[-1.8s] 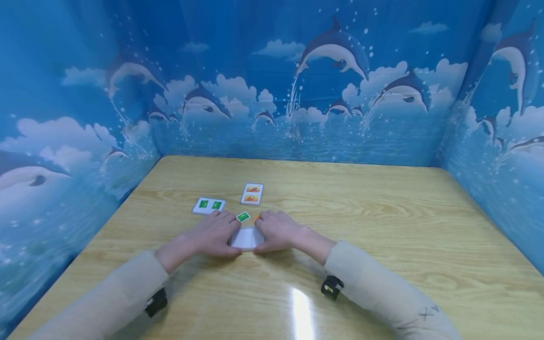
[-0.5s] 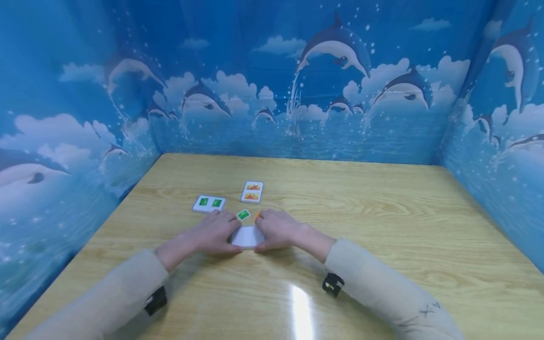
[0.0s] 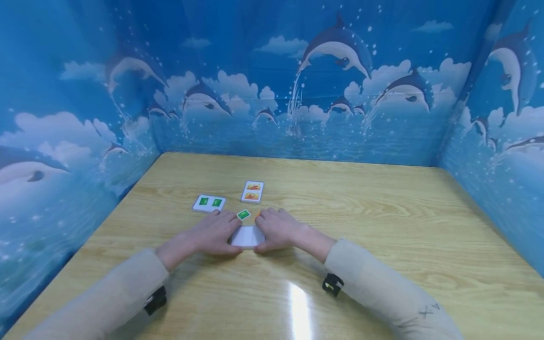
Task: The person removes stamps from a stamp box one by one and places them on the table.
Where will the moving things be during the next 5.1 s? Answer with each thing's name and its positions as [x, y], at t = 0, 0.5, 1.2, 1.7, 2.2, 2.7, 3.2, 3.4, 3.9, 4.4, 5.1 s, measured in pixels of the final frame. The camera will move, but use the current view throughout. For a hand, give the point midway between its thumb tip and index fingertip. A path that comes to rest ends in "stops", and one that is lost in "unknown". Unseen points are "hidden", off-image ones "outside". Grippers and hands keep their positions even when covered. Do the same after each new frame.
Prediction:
left hand: [242, 238] [242, 238] [236, 209] [220, 197] [204, 199] [200, 200] [201, 204] [202, 204] [203, 206] [206, 209] [206, 210]
right hand: [255, 238] [254, 238] [262, 215] [257, 204] [243, 201] [229, 199] [220, 205] stops

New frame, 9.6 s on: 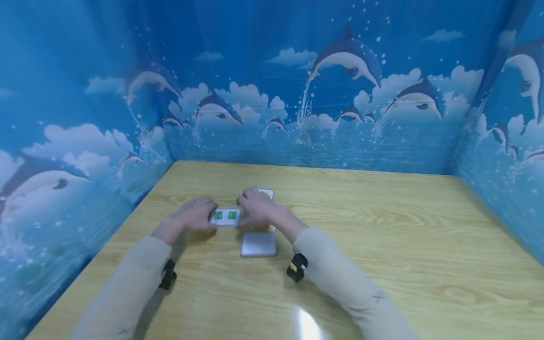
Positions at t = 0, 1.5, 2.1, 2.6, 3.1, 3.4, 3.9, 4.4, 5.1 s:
clear plastic lid: [230, 213] [216, 247] stops
right hand: [235, 215] [222, 250] [218, 252] [219, 250] [227, 229] [231, 213] [235, 200] [232, 203] [232, 211]

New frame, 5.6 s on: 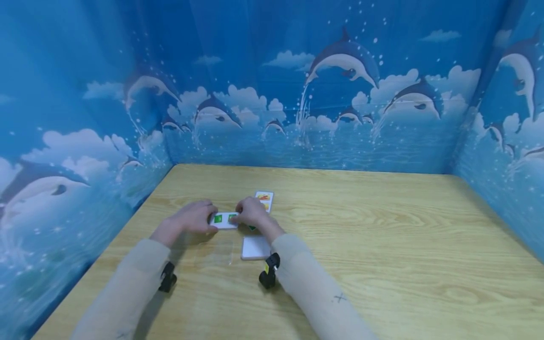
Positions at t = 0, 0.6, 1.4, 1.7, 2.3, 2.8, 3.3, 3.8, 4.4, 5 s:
green stamp: [232, 218] [234, 216] [235, 215] [234, 213] [237, 204] [237, 206] [238, 208] [239, 207] [237, 210] hidden
right hand: [232, 215] [232, 215] [237, 212] [237, 210] [241, 202] [242, 204] [243, 204] [242, 201] [230, 202] [220, 217]

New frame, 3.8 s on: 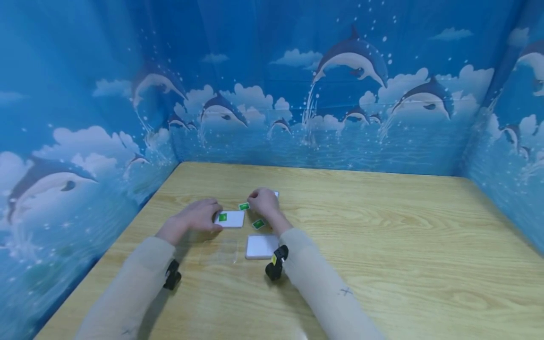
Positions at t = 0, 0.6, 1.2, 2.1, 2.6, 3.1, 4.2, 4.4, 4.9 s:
green stamp: [223, 217] [223, 217] [223, 217] [223, 216] [226, 216] [225, 215] [227, 210] [227, 206] [226, 203]
right hand: [247, 200] [235, 201] [224, 216] [227, 216] [225, 213] [227, 214] [231, 208] [231, 205] [231, 203]

